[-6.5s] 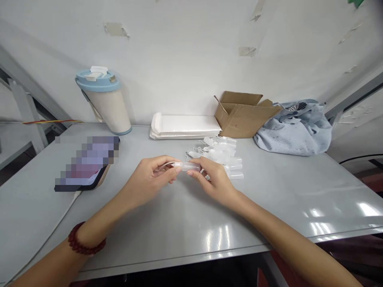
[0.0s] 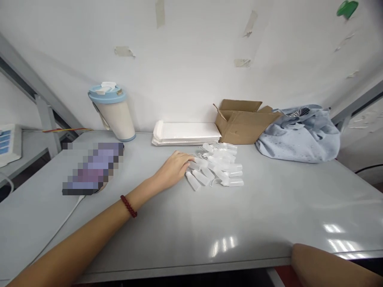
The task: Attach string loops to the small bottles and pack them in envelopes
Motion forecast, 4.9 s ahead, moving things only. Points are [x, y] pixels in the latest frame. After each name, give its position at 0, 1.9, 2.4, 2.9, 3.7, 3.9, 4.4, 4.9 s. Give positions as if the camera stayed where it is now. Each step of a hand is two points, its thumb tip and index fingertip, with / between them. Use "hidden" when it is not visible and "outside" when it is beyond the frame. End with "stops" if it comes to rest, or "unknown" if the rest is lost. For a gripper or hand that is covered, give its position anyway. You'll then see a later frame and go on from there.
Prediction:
small translucent bottle with white loop: [194, 165] [187, 169] [185, 165] [178, 157] [184, 170] [185, 170] [189, 171] [193, 164]
left hand: [187, 163]/[195, 161] [181, 174]/[184, 171] [179, 171]/[182, 166] [172, 166]/[176, 154] [184, 175]/[189, 171] [182, 174]/[188, 174] [184, 172]/[187, 175] [187, 176]/[190, 165]

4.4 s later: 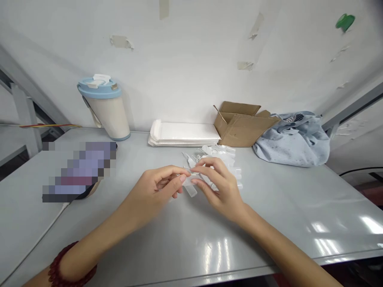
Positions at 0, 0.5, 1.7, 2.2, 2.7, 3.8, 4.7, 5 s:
small translucent bottle with white loop: [191, 175] [195, 167] [210, 161] [207, 163] [198, 165] [199, 174] stops
left hand: [187, 177]/[189, 179] [191, 182]/[192, 169] unknown
right hand: [197, 178]/[192, 174] [197, 173]/[192, 169] [215, 159]/[206, 163] [212, 160]/[204, 168] [204, 167]/[198, 169] [203, 175]/[195, 171] stops

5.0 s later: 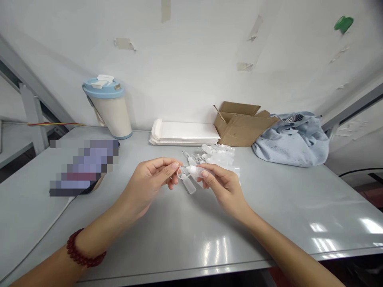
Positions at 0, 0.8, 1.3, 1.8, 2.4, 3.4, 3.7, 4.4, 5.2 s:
small translucent bottle with white loop: [196, 171] [194, 174] [192, 175] [192, 175] [193, 172] [171, 149] stops
small translucent bottle with white loop: [189, 184] [189, 184] [189, 184] [189, 184] [189, 184] [187, 182] [188, 180] [200, 166] [201, 165]
left hand: [181, 163]/[184, 170] [180, 170]/[182, 177] [182, 169]/[183, 179] [184, 169]/[181, 180] [178, 160]/[183, 173] [161, 159]/[159, 151] [173, 167]/[177, 166] [181, 167]/[177, 177] [182, 170]/[181, 175]
right hand: [203, 172]/[194, 170] [200, 173]/[190, 173] [198, 176]/[189, 175] [197, 178]/[191, 173] [198, 175]/[191, 171] [191, 188]/[185, 181] [192, 185]/[186, 178] [209, 160]/[203, 166] [210, 158]/[210, 173]

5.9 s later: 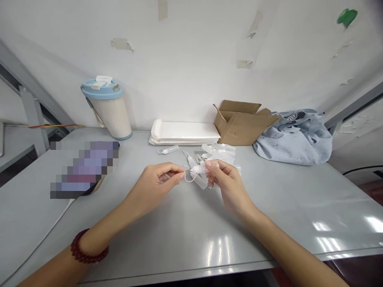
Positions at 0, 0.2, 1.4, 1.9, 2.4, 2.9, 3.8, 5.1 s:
small translucent bottle with white loop: [200, 169] [200, 169] [200, 170] [199, 173] [200, 173] [200, 173] [198, 173] [173, 155]
left hand: [185, 174]/[188, 177] [185, 174]/[187, 178] [184, 175]/[187, 180] [185, 178]/[187, 184] [185, 180]/[187, 186] [185, 179]/[187, 186] [183, 174]/[182, 186] [174, 165]/[176, 164]
right hand: [208, 162]/[207, 175] [207, 162]/[206, 174] [205, 163]/[203, 174] [203, 165]/[202, 174] [203, 166]/[202, 173] [203, 168]/[201, 173] [201, 169]/[197, 171] [199, 186]/[195, 181]

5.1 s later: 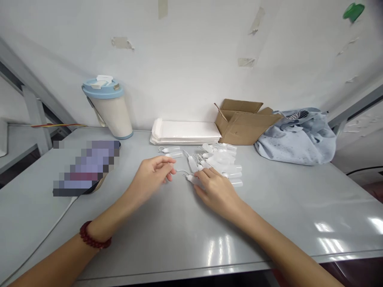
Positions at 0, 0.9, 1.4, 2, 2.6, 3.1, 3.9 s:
small translucent bottle with white loop: [195, 180] [203, 167] [202, 169] [201, 170] [199, 173] [198, 178] [197, 181]
left hand: [174, 164]/[176, 163] [184, 172]/[182, 178] [184, 172]/[185, 176] [185, 174]/[187, 176] [185, 175]/[189, 179] [185, 180]/[187, 185] [184, 183]/[188, 188]
right hand: [199, 186]/[195, 181] [208, 161]/[204, 169] [208, 161]/[209, 176] [205, 162]/[205, 177] [203, 165]/[204, 178] [201, 170]/[204, 185] [199, 172]/[202, 187]

